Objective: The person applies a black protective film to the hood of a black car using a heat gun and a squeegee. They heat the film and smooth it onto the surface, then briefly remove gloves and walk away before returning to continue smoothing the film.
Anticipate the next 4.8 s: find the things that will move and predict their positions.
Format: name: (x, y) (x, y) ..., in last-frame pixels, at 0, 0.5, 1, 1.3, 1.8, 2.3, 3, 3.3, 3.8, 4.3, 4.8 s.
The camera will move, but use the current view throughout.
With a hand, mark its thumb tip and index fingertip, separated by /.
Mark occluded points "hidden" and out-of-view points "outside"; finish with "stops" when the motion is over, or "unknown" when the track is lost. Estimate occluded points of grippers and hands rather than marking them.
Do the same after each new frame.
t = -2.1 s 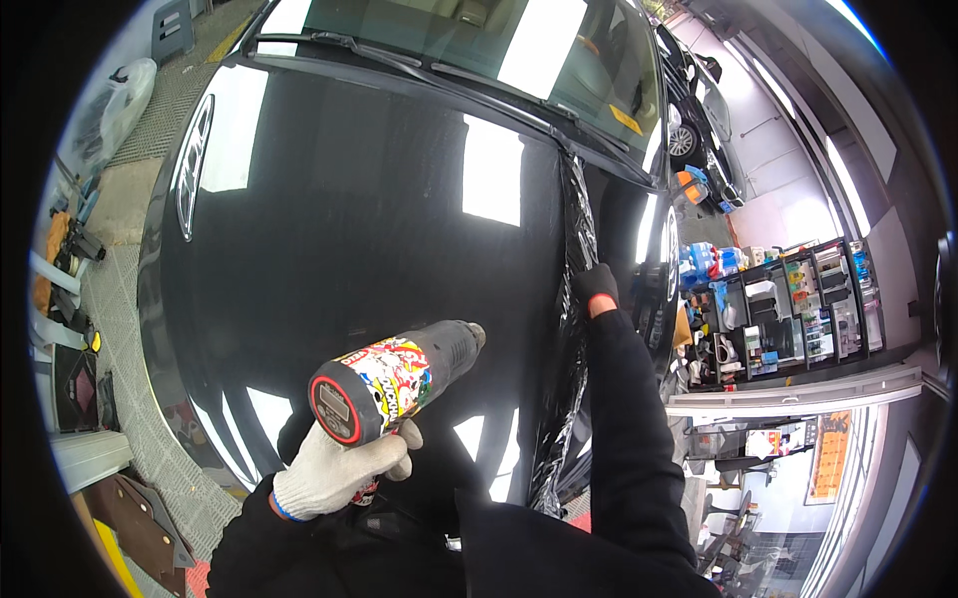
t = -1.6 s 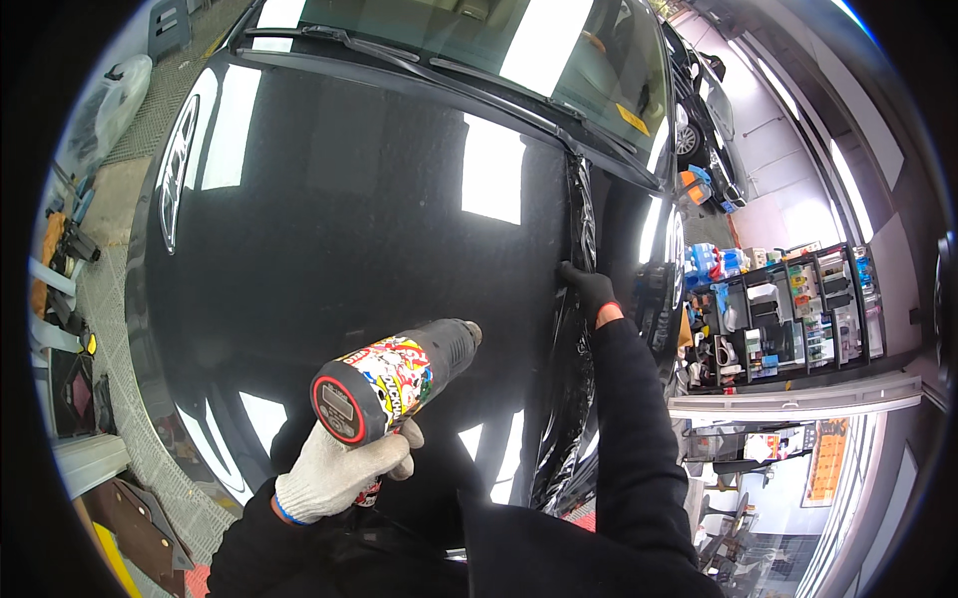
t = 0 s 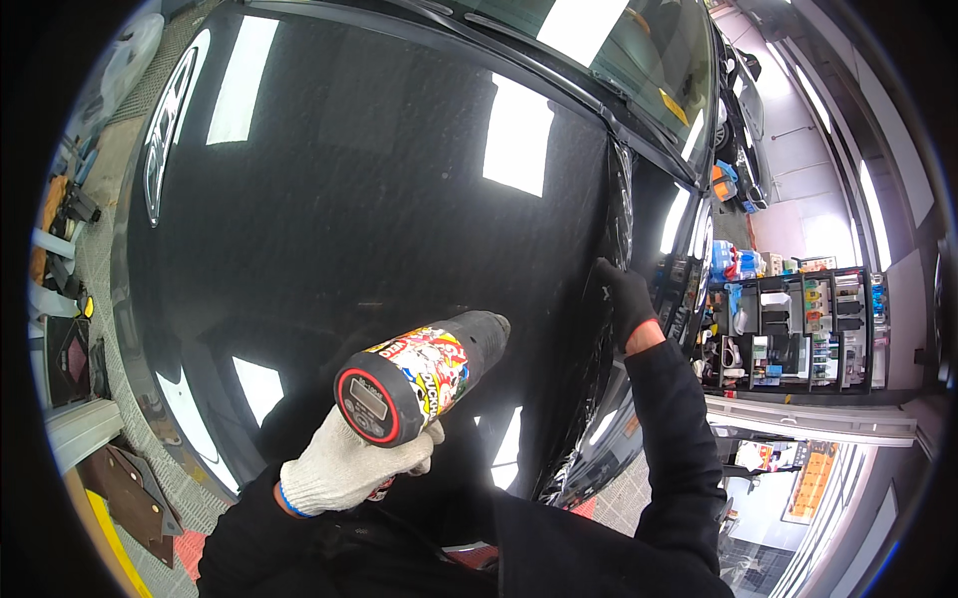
sticker-covered heat gun: (422, 371) (406, 373) (414, 371) (420, 374) (502, 212) (493, 229) (488, 233) (486, 234) (462, 232) (415, 274) (383, 564)
black protective film with bunched edge: (611, 317) (613, 314) (609, 315) (599, 305) (592, 294) (594, 298) (594, 286) (596, 284) (598, 284) (572, 280) (541, 357)
left hand: (424, 446)/(432, 419) (420, 446)/(429, 426) (418, 437)/(432, 416) (423, 417)/(443, 384) (482, 289)/(487, 278) (478, 306)/(479, 306) (469, 321)/(482, 312) (476, 321)/(481, 312) (473, 317)/(475, 319) (414, 341)/(434, 306) (397, 508)/(429, 466)
right hand: (601, 257)/(595, 271) (600, 257)/(591, 266) (602, 258)/(600, 271) (601, 244)/(615, 251) (604, 230)/(608, 231) (593, 215)/(592, 227) (599, 202)/(590, 223) (598, 202)/(594, 221) (596, 210)/(593, 221) (595, 208)/(615, 208) (357, 549)/(367, 501)

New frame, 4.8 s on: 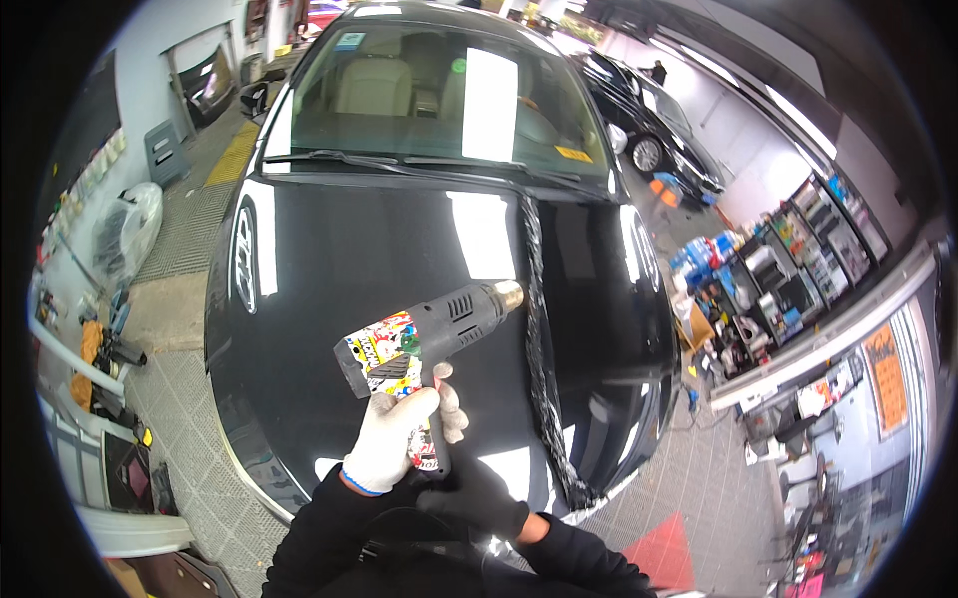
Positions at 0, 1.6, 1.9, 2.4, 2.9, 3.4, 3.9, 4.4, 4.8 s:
black glove with red cuff: hidden hidden hidden hidden hidden outside outside (503, 466) (520, 470)
left hand: (431, 395)/(446, 372) outside outside outside/(281, 584) outside (391, 550)/(387, 545) (366, 534)/(362, 531) (443, 434)/(419, 410) (410, 501)/(440, 485)
right hand: (418, 481)/(423, 451) (411, 392)/(426, 387) (401, 410)/(430, 370) (488, 491)/(484, 483) outside (413, 590)/(377, 548) outside/(468, 590) (544, 483)/(530, 483) (660, 522)/(584, 504)

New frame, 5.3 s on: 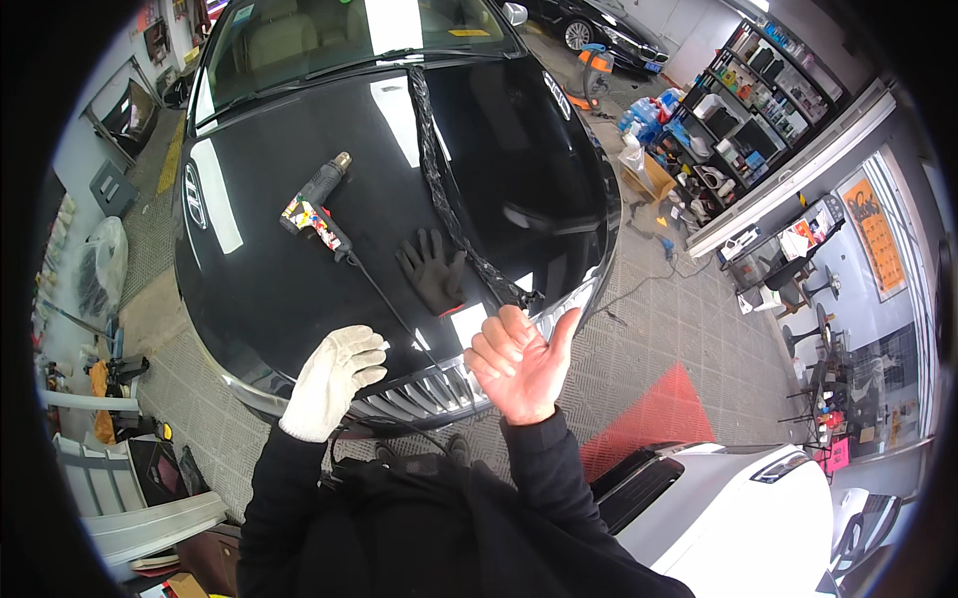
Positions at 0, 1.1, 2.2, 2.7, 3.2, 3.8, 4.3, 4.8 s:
white knit glove with blue cuff: hidden (391, 417) (392, 429) (436, 379) (412, 269) (419, 275) stops
left hand: (327, 337)/(367, 331) (414, 393)/(442, 362) (439, 398)/(459, 376) (388, 429)/(396, 385) (321, 526)/(344, 537) (270, 568)/(301, 577) outside (319, 593)/outside
right hand: (581, 305)/(531, 345) (452, 316)/(458, 352) (434, 336)/(451, 364) (504, 263)/(501, 301) (439, 262)/(443, 267) (434, 442)/(436, 448) (400, 442)/(406, 445) (307, 489)/(319, 492)

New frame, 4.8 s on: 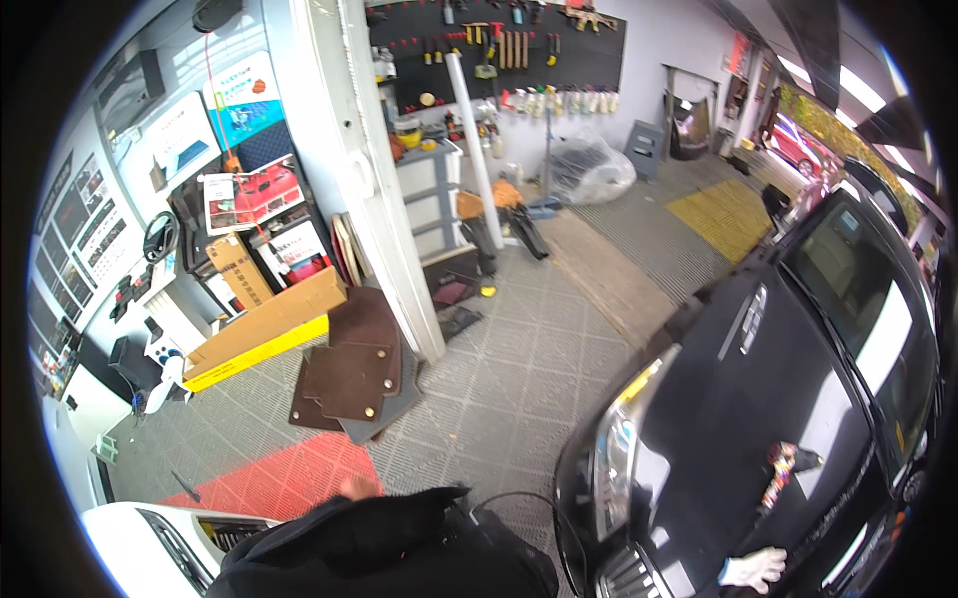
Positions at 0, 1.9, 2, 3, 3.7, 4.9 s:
black jacket: (359, 546) (210, 395) (205, 389) (174, 379) (129, 349) (104, 258)
left hand: (374, 480)/(366, 481) (211, 268)/(218, 276) (201, 261)/(211, 267) (129, 344)/(133, 341) (134, 347)/(140, 341) (96, 252)/(91, 255)
right hand: (548, 527)/(541, 534) (217, 292)/(218, 284) (196, 297)/(200, 287) (156, 259)/(155, 252) (131, 365)/(135, 364) (87, 245)/(87, 237)

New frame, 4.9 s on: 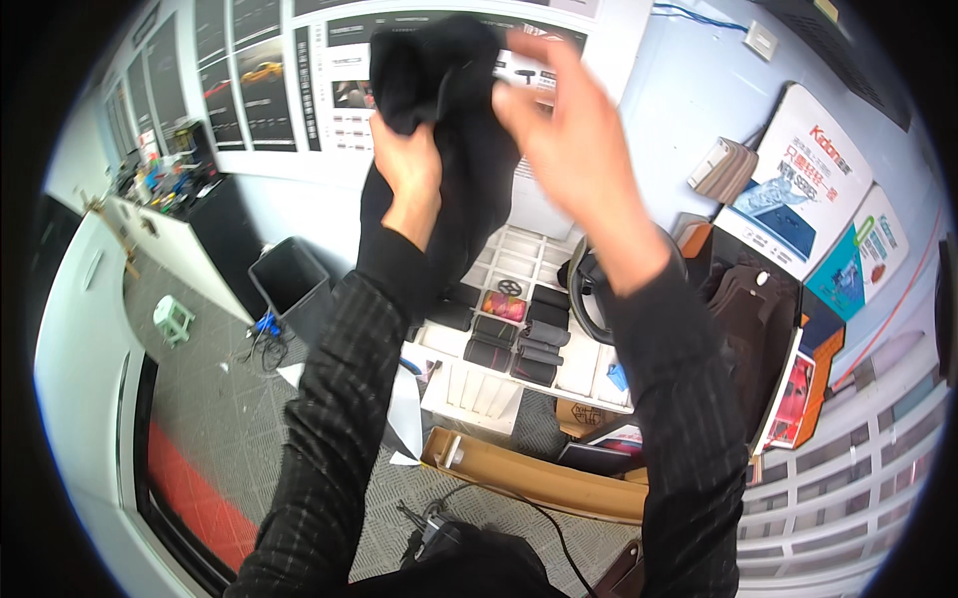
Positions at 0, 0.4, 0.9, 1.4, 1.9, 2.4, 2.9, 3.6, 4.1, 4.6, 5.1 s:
black jacket: (437, 149) (469, 258) (455, 240) hidden hidden hidden hidden hidden hidden hidden hidden
left hand: (431, 114)/(396, 100) (458, 281)/(458, 280) (418, 488)/(409, 481) (550, 520)/(539, 525) outside outside outside unknown
right hand: (501, 89)/(517, 47) (574, 506)/(584, 501) outside outside outside unknown

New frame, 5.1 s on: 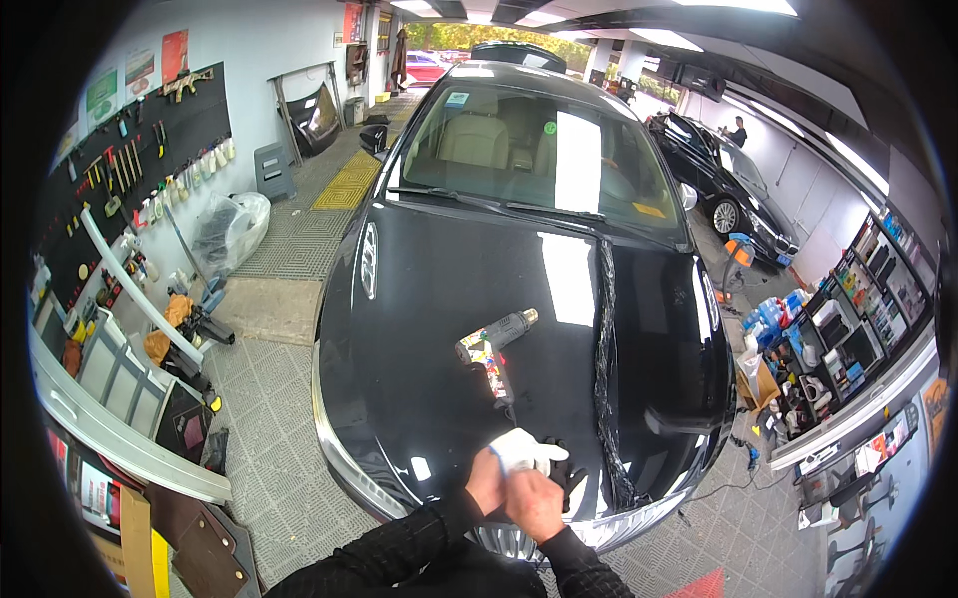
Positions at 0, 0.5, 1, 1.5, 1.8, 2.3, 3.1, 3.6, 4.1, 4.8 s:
black glove with red cuff: (566, 481) (566, 481) (566, 481) (539, 480) (554, 460) (548, 451) (556, 470) (550, 461) (552, 462) (576, 433)
white knit glove with blue cuff: (525, 451) (533, 456) (546, 458) hidden hidden hidden hidden hidden hidden hidden
left hand: (514, 442)/(528, 438) (528, 443)/(540, 433) (520, 429)/(524, 405) (452, 427)/(454, 405) (462, 456)/(472, 420) (545, 458)/(549, 449) (545, 472)/(546, 466) (532, 456)/(529, 448) (547, 466)/(549, 453) (543, 464)/(533, 457)
right hand: (515, 485)/(513, 483) (495, 500)/(497, 491) (497, 524)/(504, 517) (547, 504)/(563, 498) (559, 474)/(570, 475) (551, 463)/(551, 439) (559, 463)/(556, 455) (559, 475)/(554, 469) (549, 479)/(549, 464) (574, 446)/(574, 437)

